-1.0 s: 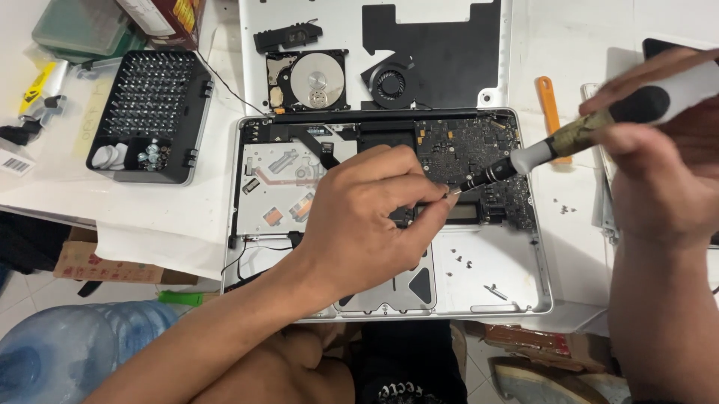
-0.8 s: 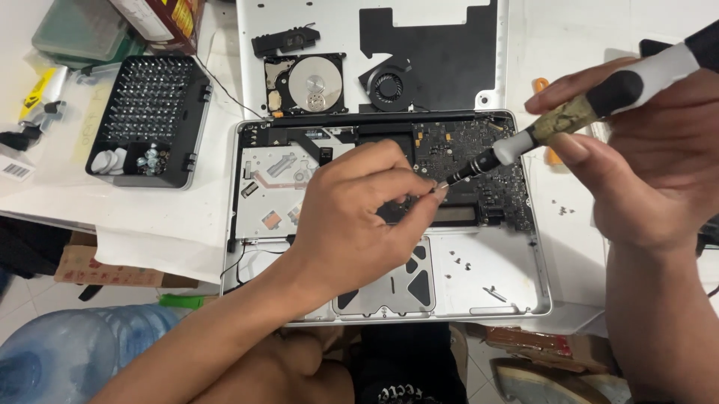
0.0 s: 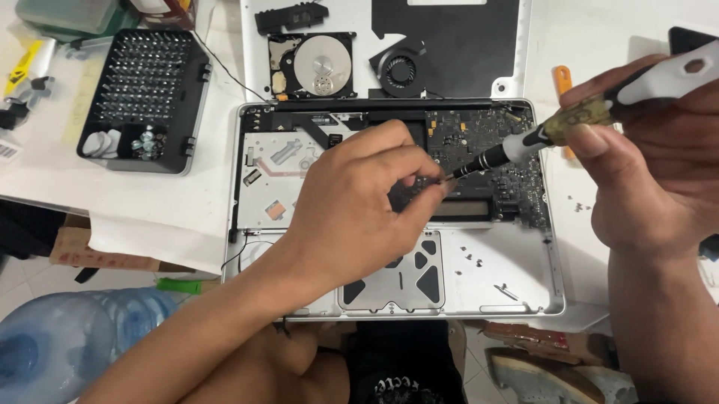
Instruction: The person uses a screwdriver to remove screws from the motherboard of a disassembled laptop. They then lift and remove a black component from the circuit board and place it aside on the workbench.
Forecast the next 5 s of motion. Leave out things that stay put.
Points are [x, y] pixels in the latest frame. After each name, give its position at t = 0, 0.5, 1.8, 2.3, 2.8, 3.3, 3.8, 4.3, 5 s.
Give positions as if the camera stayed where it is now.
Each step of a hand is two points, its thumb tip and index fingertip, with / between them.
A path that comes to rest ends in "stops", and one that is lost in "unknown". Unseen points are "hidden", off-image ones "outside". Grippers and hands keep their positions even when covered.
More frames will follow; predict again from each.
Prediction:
black and white precision screwdriver: [592, 114] [492, 179] [423, 173] [419, 181] [414, 180] [412, 174] [401, 176] [400, 187] [407, 180]
left hand: [445, 183]/[437, 179] [352, 192]/[398, 168] [381, 205]/[391, 172] [383, 205]/[391, 172] [381, 206]/[390, 172] [377, 204]/[388, 172] [378, 204]/[390, 168] [376, 206]/[391, 169] [378, 201]/[391, 175]
right hand: [580, 126]/[642, 59] [504, 190]/[589, 136] [424, 191]/[494, 120] [406, 200]/[459, 148] [397, 207]/[448, 127] [397, 199]/[439, 114] [412, 194]/[438, 130] [416, 198]/[426, 142] [388, 205]/[419, 139]

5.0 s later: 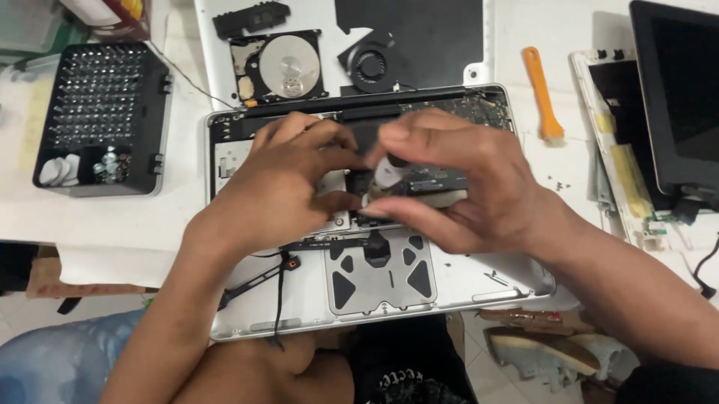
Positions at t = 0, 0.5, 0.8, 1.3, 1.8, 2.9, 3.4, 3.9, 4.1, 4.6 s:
black and white precision screwdriver: [384, 180] [377, 187] [377, 192] [372, 191] [374, 182] [369, 180] [350, 198] [363, 177] [365, 177] [475, 104]
left hand: [359, 201]/[370, 174] [358, 202]/[364, 173] [360, 204]/[365, 169] [360, 206]/[358, 178] [358, 206]/[366, 175] [360, 206]/[368, 172] [356, 201]/[366, 175] [355, 200]/[367, 169] [357, 200]/[366, 170] [389, 191]/[382, 186]
right hand: [368, 206]/[390, 137] [371, 206]/[381, 138] [367, 212]/[375, 146] [373, 206]/[370, 144] [361, 205]/[369, 141] [358, 200]/[372, 125] [347, 213]/[340, 160] [353, 201]/[385, 129] [349, 203]/[383, 129] [428, 123]/[553, 23]

